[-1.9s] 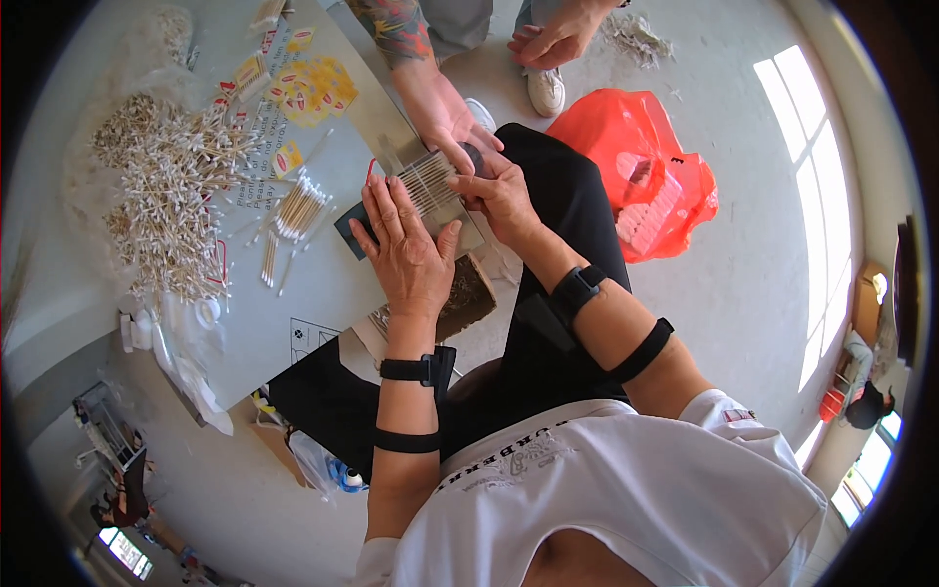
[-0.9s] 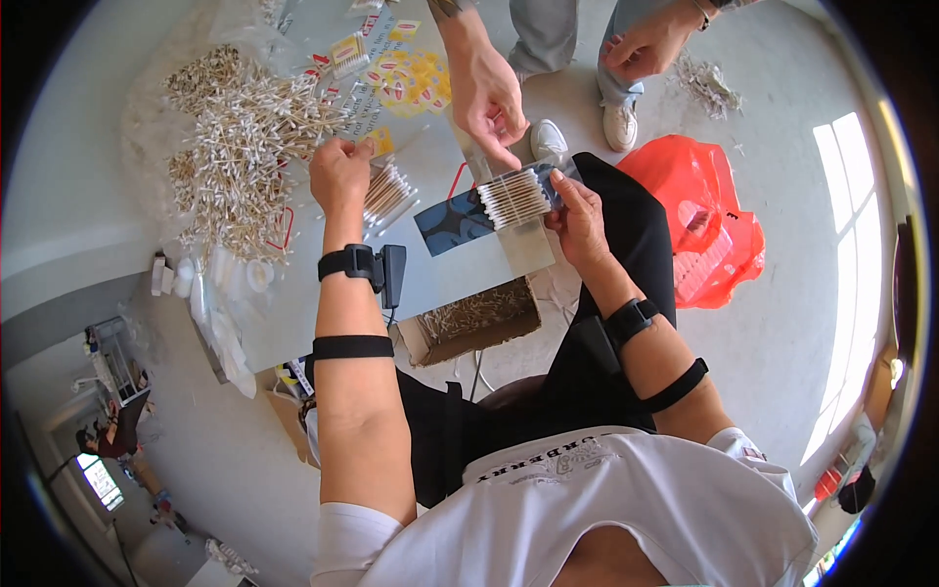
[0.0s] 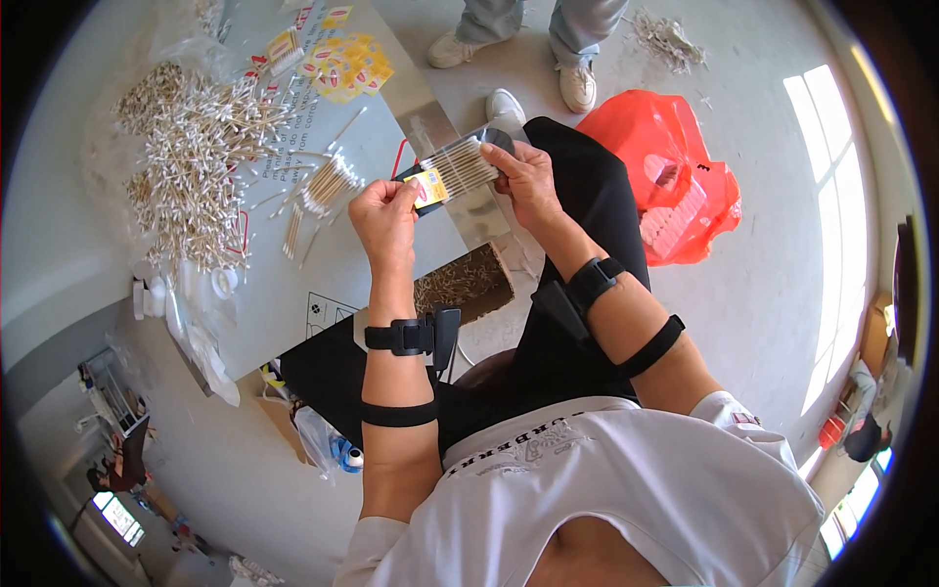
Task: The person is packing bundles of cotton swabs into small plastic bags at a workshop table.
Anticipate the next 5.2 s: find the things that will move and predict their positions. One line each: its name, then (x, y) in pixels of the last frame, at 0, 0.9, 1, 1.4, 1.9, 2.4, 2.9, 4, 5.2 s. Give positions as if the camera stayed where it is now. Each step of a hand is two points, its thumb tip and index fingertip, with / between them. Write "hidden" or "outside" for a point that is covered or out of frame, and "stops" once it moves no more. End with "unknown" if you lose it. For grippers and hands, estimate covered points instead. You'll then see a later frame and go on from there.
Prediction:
dark blue card: (420, 197) (382, 207) (380, 205) (381, 206) (386, 205) (384, 203) (385, 203) (385, 204) (379, 209)
yellow paper label: (428, 186) (446, 172) (451, 173) (457, 168) stops
left hand: (416, 180)/(413, 193) (434, 168)/(434, 182) (433, 169)/(433, 181) (440, 168)/(435, 179) (478, 199)/(427, 152) (475, 196)/(411, 160) (477, 196)/(410, 160) unknown

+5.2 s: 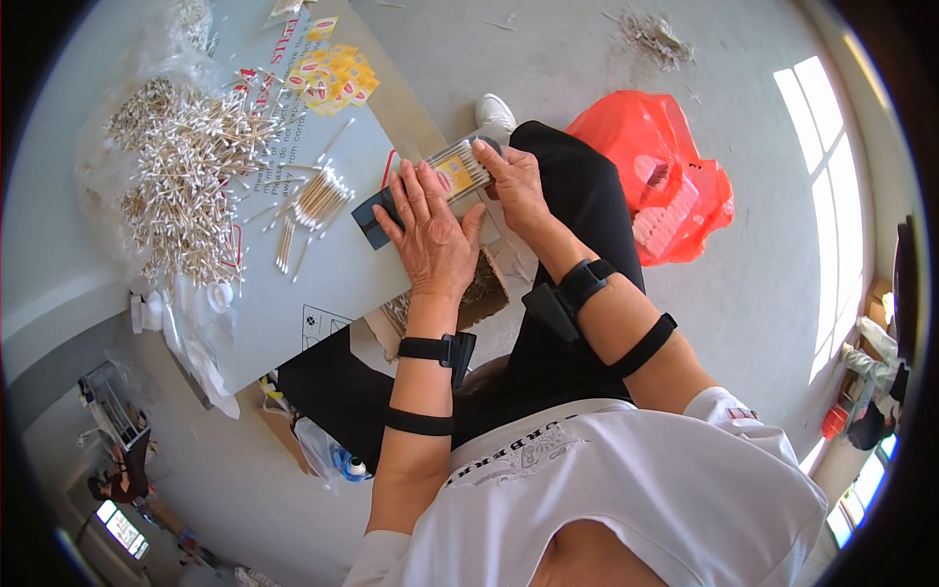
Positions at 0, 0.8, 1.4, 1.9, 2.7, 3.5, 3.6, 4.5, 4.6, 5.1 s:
dark blue card: (371, 219) (303, 264) stops
bunch of cotton swabs: hidden hidden hidden (355, 217) (373, 227) (381, 223) (385, 229) stops
right hand: (480, 138)/(477, 163) (366, 222)/(369, 214) (363, 203)/(358, 193) (374, 208)/(370, 201) (387, 218)/(385, 212) (385, 207)/(390, 206) (388, 210)/(391, 207) (383, 214)/(383, 209) (373, 209)/(371, 201) (353, 200)/(349, 195)

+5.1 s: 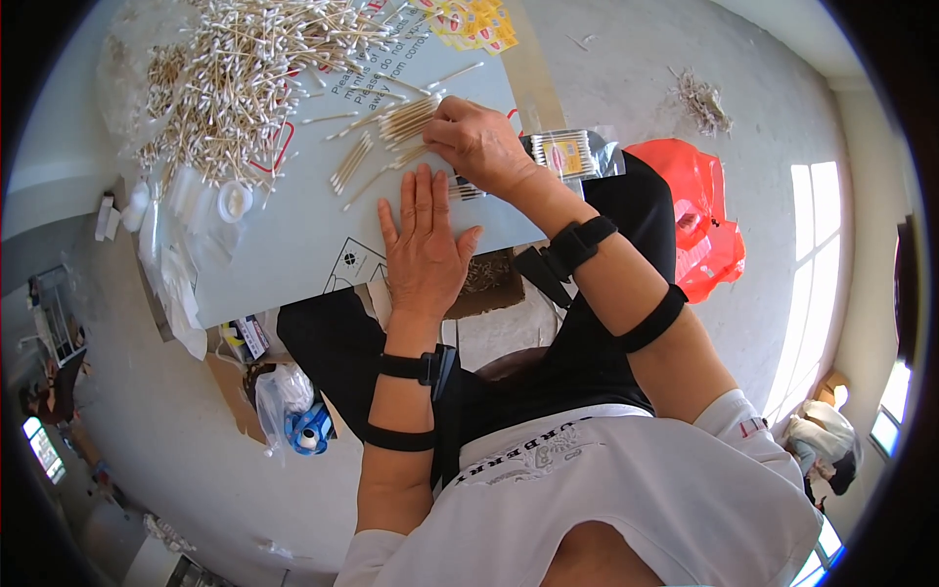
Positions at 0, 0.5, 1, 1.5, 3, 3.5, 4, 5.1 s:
right hand: (433, 144)/(432, 138) (444, 144)/(451, 143) (449, 154)/(452, 155) (451, 139)/(450, 134) (478, 189)/(476, 182) (453, 148)/(450, 141) (445, 144)/(453, 142) (436, 145)/(445, 140)

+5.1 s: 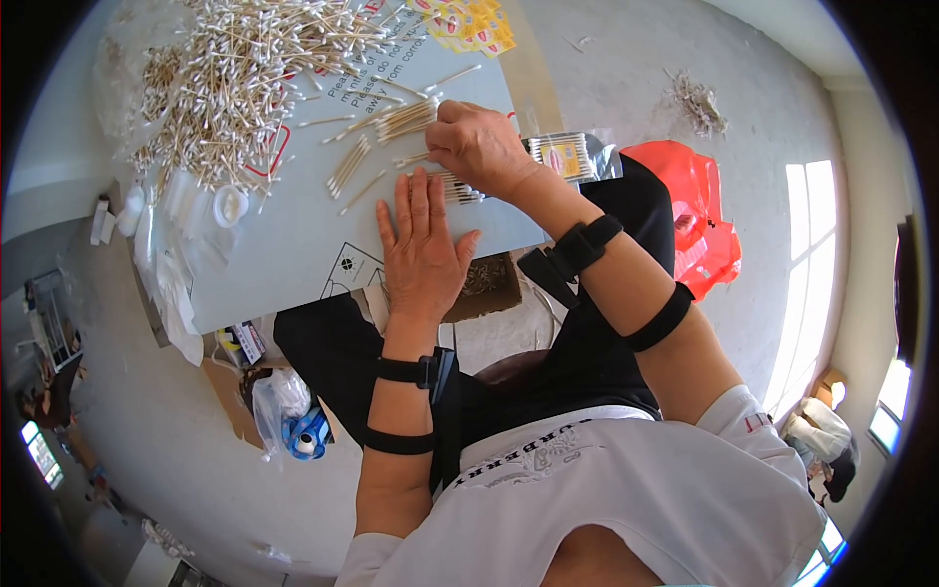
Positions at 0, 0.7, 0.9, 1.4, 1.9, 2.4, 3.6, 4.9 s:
dark blue card: (465, 185) (465, 185) (465, 185) (465, 185) (465, 185) (465, 185) (465, 185) (497, 167)
bunch of cotton swabs: (459, 189) (462, 194) (455, 198) (448, 198) (451, 194) (466, 189) (499, 174) (521, 159)
left hand: (472, 232)/(434, 176) (447, 195)/(419, 151) (424, 184)/(419, 160) (419, 159)/(423, 159) (426, 173)/(410, 141) (475, 230)/(443, 170) (515, 210)/(481, 152) (526, 169)/(484, 117)
right hand: (433, 148)/(442, 143) (487, 153)/(479, 127) (475, 167)/(474, 146) (470, 177)/(465, 164) (477, 157)/(468, 128) (483, 220)/(464, 173) (503, 198)/(493, 163) (582, 137)/(588, 110)

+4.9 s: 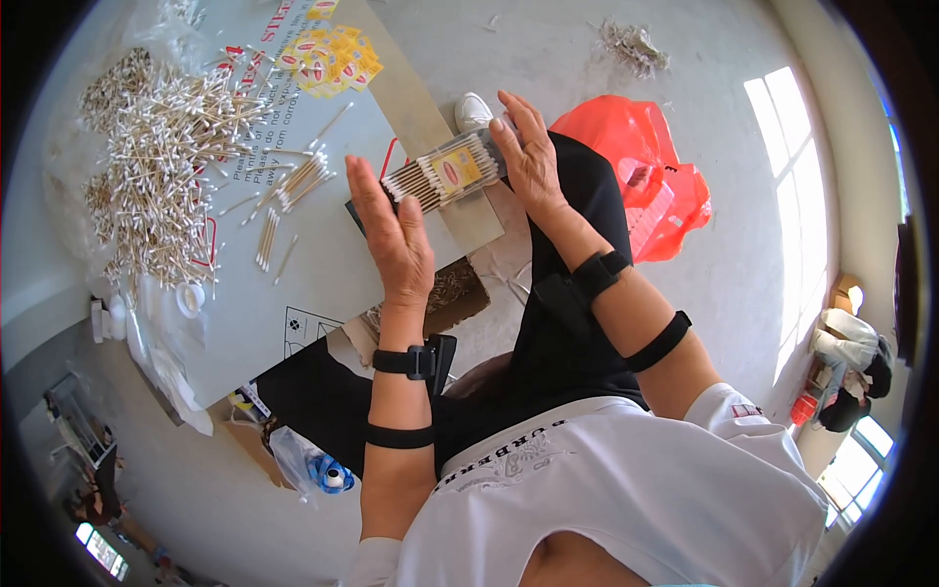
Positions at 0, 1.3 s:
bunch of cotton swabs: (411, 185) (434, 178)
left hand: (416, 194)/(364, 156) (294, 267)/(272, 255)
right hand: (478, 133)/(479, 102) (441, 156)/(443, 136)

